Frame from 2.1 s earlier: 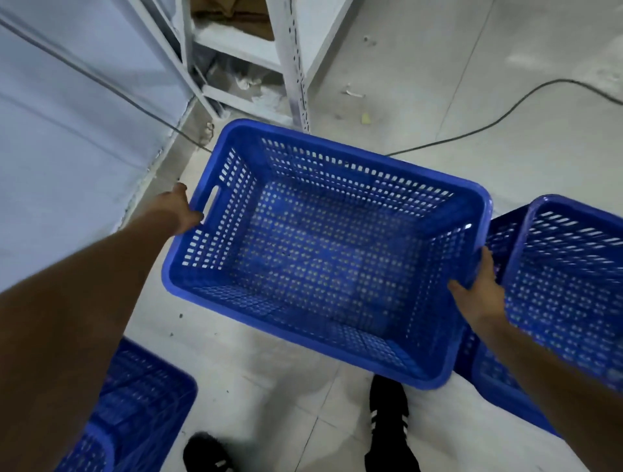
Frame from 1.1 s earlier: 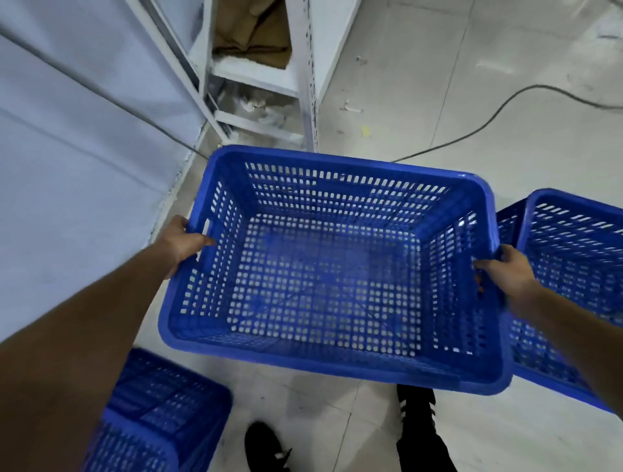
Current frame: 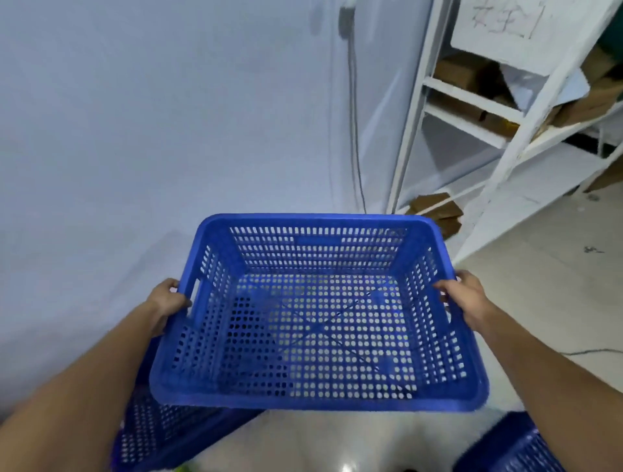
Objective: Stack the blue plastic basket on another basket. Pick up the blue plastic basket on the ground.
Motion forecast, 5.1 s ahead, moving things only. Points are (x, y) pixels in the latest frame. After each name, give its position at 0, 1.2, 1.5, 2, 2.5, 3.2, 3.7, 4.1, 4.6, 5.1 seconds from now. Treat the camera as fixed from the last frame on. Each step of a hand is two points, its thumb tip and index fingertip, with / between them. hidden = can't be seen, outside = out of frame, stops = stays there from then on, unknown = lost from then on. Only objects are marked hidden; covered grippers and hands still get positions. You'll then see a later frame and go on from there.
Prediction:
blue plastic basket: (319, 313) (191, 362) (199, 354) (192, 364) (195, 365) (208, 361) (206, 361) (202, 355) stops
left hand: (188, 306)/(184, 296) (40, 417)/(33, 410) (54, 405)/(48, 397) (38, 414)/(33, 403) (35, 414)/(33, 401) (41, 415)/(41, 400) (37, 405)/(25, 397) (66, 355)/(70, 352) (133, 292)/(131, 295) (325, 274)/(319, 273)
right hand: (436, 288)/(444, 279) (245, 291)/(248, 283) (242, 284)/(248, 276) (238, 288)/(239, 280) (241, 291)/(243, 284) (244, 290)/(249, 281) (237, 289)/(248, 280) (223, 284)/(227, 276) (292, 268)/(296, 261) (492, 313)/(494, 303)

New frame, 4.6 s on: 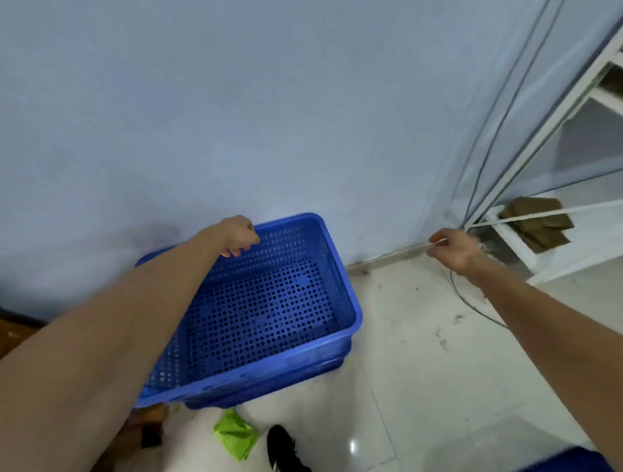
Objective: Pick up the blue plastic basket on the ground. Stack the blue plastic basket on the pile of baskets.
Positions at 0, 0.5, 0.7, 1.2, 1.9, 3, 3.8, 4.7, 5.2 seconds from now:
blue plastic basket with scraps inside: (574, 462) (574, 462) (574, 462) (574, 462) (574, 462) (574, 462) outside outside outside
left hand: (257, 240)/(251, 242) (500, 268)/(483, 264) outside/(605, 316) outside outside outside outside/(605, 465) outside outside
right hand: (429, 250)/(430, 243) outside outside outside unknown

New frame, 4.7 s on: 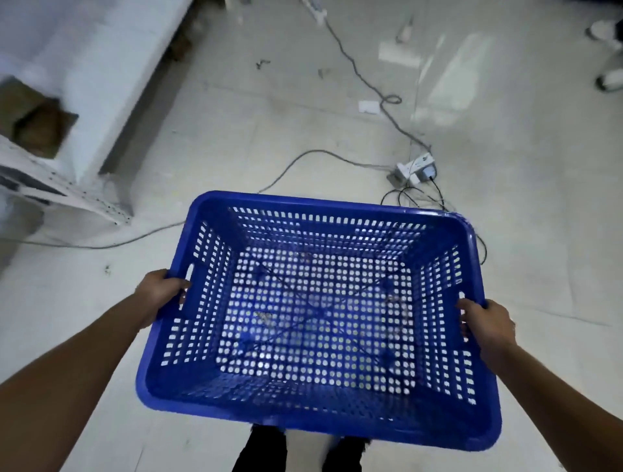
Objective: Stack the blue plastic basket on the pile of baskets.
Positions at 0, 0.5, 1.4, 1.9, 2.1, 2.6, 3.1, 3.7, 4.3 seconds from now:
blue plastic basket with scraps inside: (319, 316) (190, 316) hidden hidden hidden hidden hidden hidden hidden
left hand: (186, 288)/(185, 287) outside unknown
right hand: (459, 303)/(460, 310) (429, 172)/(436, 211) unknown

